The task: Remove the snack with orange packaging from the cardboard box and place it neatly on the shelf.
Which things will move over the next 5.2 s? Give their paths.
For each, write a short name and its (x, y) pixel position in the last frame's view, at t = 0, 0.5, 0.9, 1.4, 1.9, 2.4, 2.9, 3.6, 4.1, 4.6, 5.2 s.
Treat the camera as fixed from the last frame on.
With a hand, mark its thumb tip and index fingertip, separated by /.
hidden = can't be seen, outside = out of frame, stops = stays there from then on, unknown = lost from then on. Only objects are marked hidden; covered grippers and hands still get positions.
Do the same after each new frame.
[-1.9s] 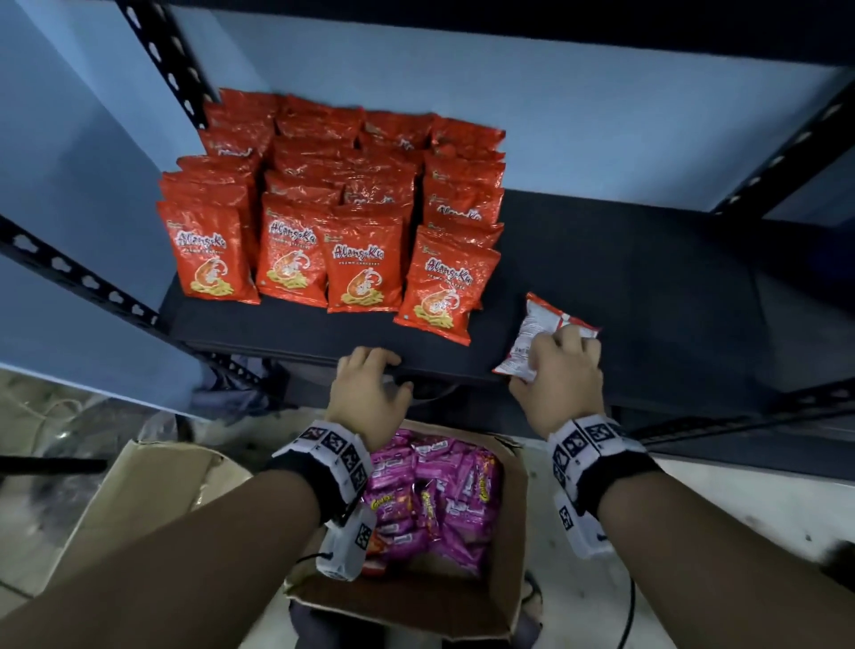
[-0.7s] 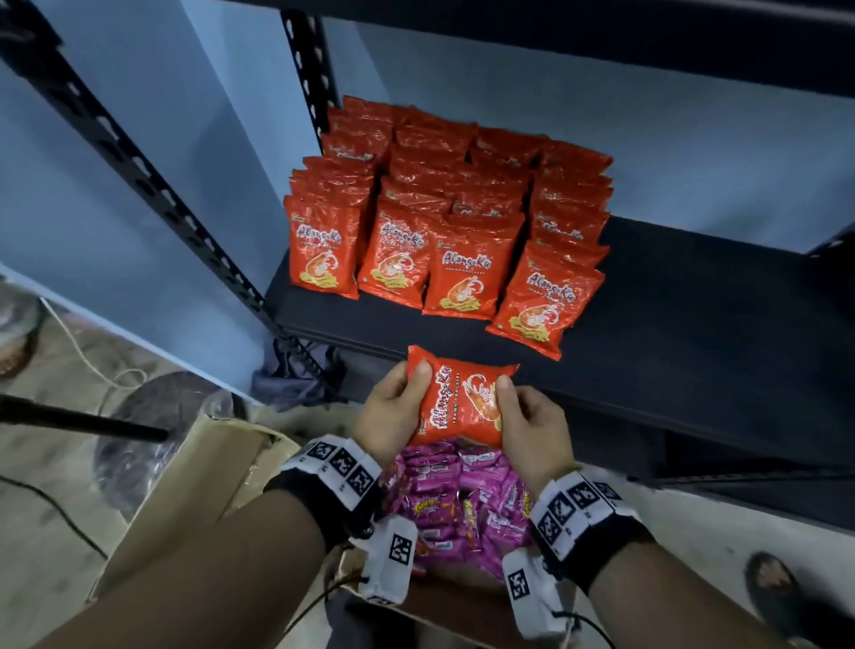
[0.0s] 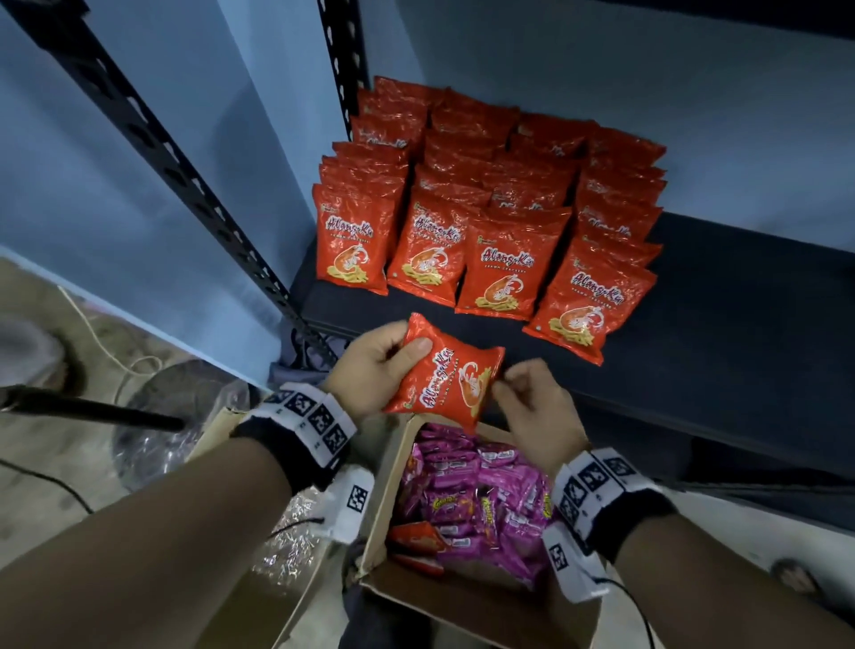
orange prawn cracker packet: (448, 375) (434, 310) (423, 277) (424, 261) stops
orange prawn cracker packet: (417, 537) (417, 537) (417, 537) (417, 537) (417, 537) (417, 537) (417, 537) (426, 528) (432, 521) (516, 463) (628, 392)
orange prawn cracker packet: (419, 565) (419, 565) (419, 565) (419, 565) (419, 565) (419, 565) (419, 565) (432, 551) (443, 540) (577, 458) (737, 403)
left hand: (430, 340)/(431, 349) (411, 299)/(382, 282) (405, 298)/(397, 291) (411, 298)/(404, 272) (372, 295)/(353, 278) (363, 299)/(351, 272) (426, 476)/(419, 475) unknown
right hand: (496, 384)/(504, 386) (430, 334)/(452, 323) (433, 312)/(452, 302) (428, 301)/(444, 284) (427, 322)/(435, 301) (423, 331)/(427, 310) (467, 493)/(471, 495) unknown

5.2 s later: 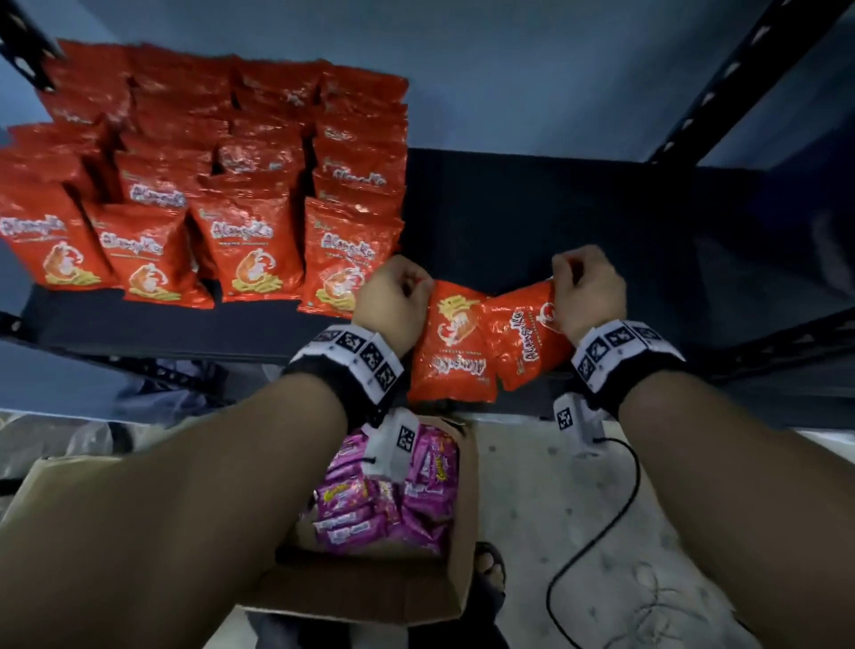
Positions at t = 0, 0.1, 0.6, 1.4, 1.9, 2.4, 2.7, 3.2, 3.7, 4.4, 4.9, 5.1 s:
orange prawn cracker packet: (453, 343) (457, 337) (476, 346) (455, 411) (352, 435) (296, 451) (275, 441) (254, 429) (380, 359) (495, 305) (479, 346) (479, 346)
orange prawn cracker packet: (529, 332) (531, 325) (533, 318) (561, 304) (561, 304) (561, 304) (561, 304) (561, 304) (542, 306) (566, 336) (523, 323) (501, 311)
left hand: (428, 278)/(426, 281) (438, 264)/(428, 257) (485, 318)/(470, 281) (437, 360)/(406, 366) (324, 411)/(312, 440) (238, 419)/(250, 439) (224, 414)/(232, 440) (269, 442)/(264, 388) (397, 371)/(369, 336) (490, 303)/(474, 265) (493, 263)/(485, 297) (455, 269)/(451, 300)
right hand: (561, 255)/(561, 261) (574, 249)/(582, 253) (520, 299)/(548, 273) (525, 391)/(510, 428) (399, 408)/(399, 437) (356, 409)/(360, 435) (350, 385)/(358, 422) (285, 363)/(310, 386) (519, 283)/(534, 265) (565, 338)/(614, 337) (564, 299)/(576, 291) (564, 297)/(546, 333)

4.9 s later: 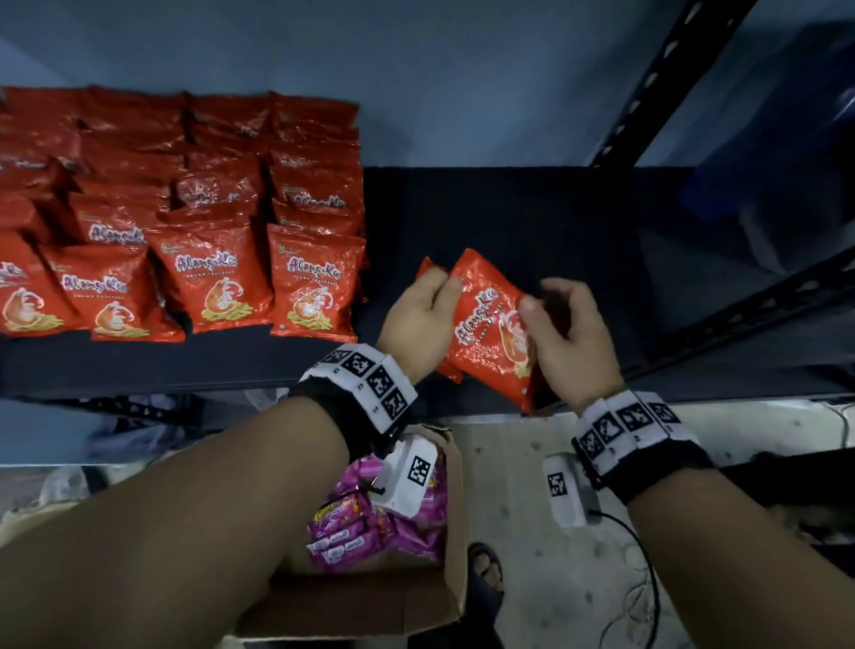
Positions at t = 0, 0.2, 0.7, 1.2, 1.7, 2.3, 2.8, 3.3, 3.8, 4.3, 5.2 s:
orange prawn cracker packet: (436, 321) (436, 321) (436, 321) (436, 321) (452, 323) (286, 354) (202, 300) (217, 292) (201, 300) stops
orange prawn cracker packet: (490, 328) (469, 318) (476, 326) (525, 323) (542, 343) (389, 337) (317, 296) (324, 299) (313, 304) stops
left hand: (455, 274)/(451, 306) (420, 282)/(419, 312) (427, 289)/(419, 319) (493, 263)/(485, 276) (457, 348)/(414, 296) (287, 377)/(276, 335) (195, 332)/(173, 291) (209, 314)/(175, 319) (244, 370)/(235, 364) (313, 483)/(306, 485) (341, 500)/(338, 490)
right hand: (525, 302)/(537, 292) (526, 300)/(513, 334) (545, 316)/(534, 354) (532, 353)/(560, 337) (527, 371)/(542, 347) (382, 371)/(388, 341) (300, 324)/(324, 291) (304, 323)/(361, 290) (312, 336)/(368, 309) (358, 476)/(384, 489) (381, 474)/(389, 457)

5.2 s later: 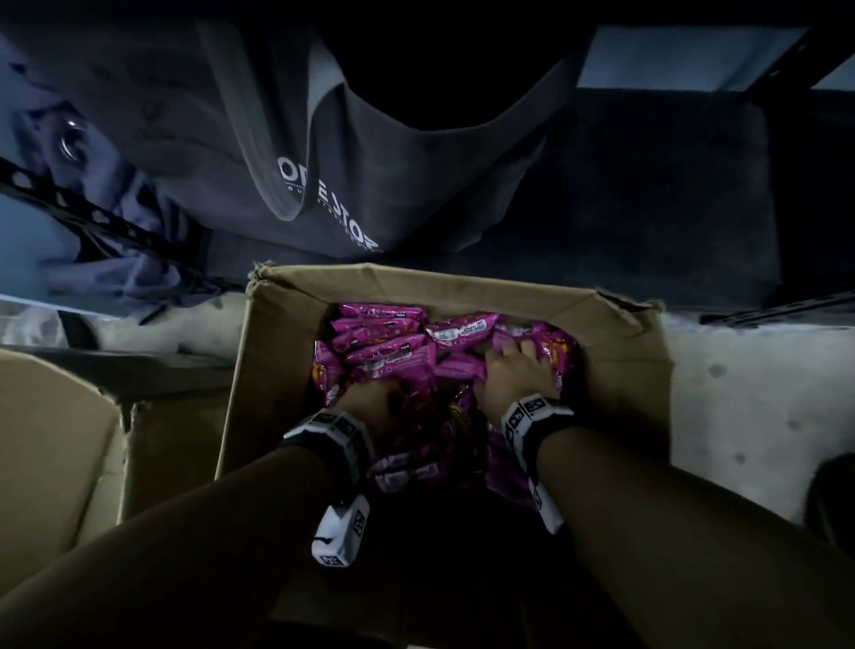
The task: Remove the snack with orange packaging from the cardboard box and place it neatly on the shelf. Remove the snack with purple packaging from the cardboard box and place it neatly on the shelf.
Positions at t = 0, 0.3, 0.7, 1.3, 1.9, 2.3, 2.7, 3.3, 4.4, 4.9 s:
purple snack packet: hidden (444, 376) (774, 292) hidden outside outside outside outside hidden outside
purple snack packet: hidden (532, 364) outside hidden hidden outside hidden outside hidden hidden
left hand: (411, 406)/(406, 391) (457, 400)/(447, 373) (841, 323)/(777, 259) unknown
right hand: (477, 376)/(489, 353) (548, 366)/(548, 354) outside unknown

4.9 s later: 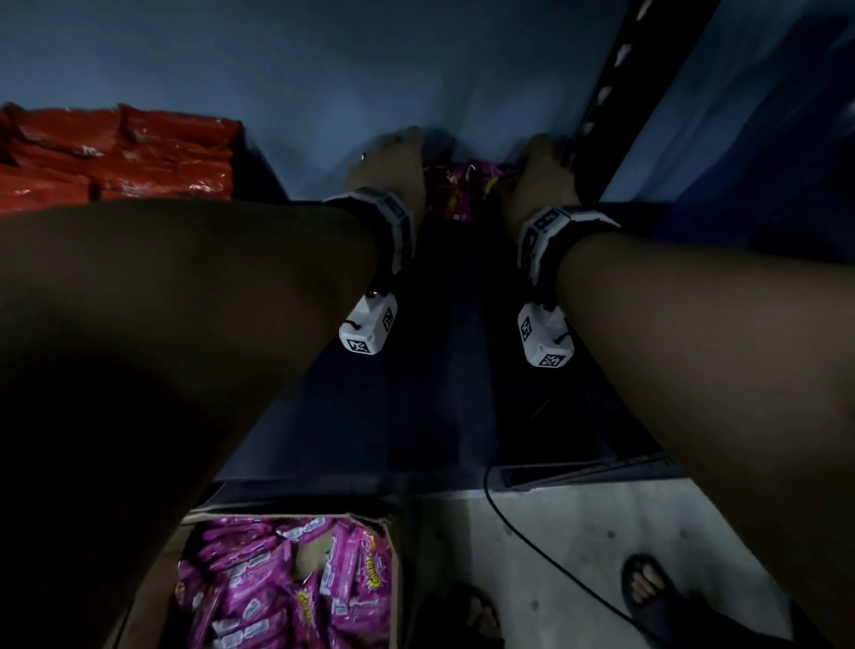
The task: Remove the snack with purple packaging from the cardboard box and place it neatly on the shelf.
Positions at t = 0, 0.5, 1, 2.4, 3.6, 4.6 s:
purple snack packet: (445, 191) (417, 186) stops
purple snack packet: hidden hidden hidden hidden (228, 600) (375, 389)
purple snack packet: hidden hidden hidden (348, 552) (246, 623) (428, 386)
left hand: (423, 171)/(413, 150) (445, 239)/(439, 227) (342, 442)/(346, 449) (299, 555)/(291, 523) (221, 589)/(218, 585) (335, 373)/(327, 363)

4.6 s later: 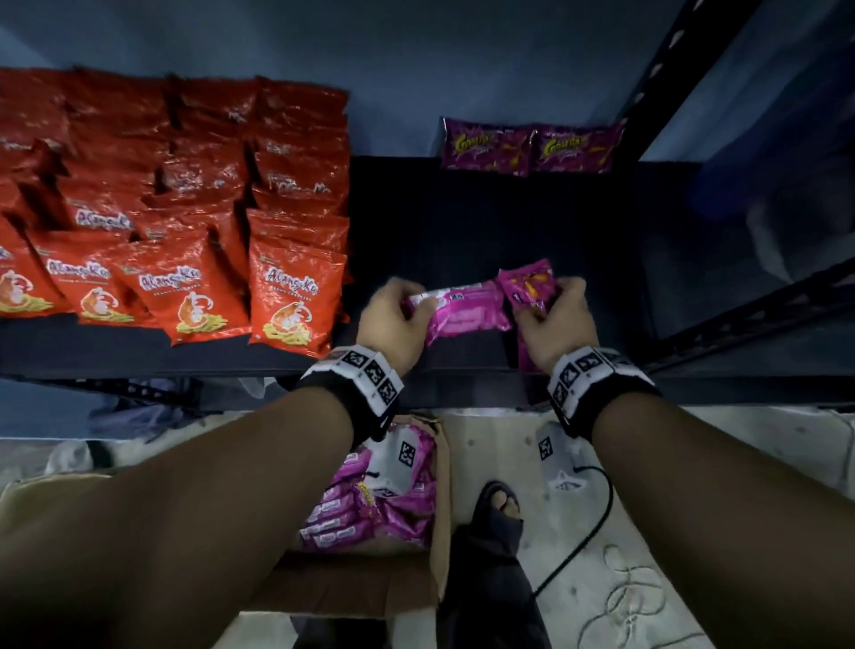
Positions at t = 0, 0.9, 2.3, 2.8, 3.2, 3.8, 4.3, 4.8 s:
purple snack packet: (462, 309) (476, 310) (450, 205) (399, 168) (401, 152) (401, 150) (401, 150) (391, 156)
purple snack packet: (529, 297) (538, 274) (535, 319) stops
left hand: (432, 297)/(423, 290) (483, 347)/(452, 269) (456, 322)/(427, 279) stops
right hand: (519, 305)/(552, 288) (522, 282)/(549, 248) (481, 197)/(485, 202) (432, 161)/(439, 166) (426, 158)/(433, 154) (406, 193)/(403, 173) (403, 195)/(403, 176) (408, 168)/(409, 125)

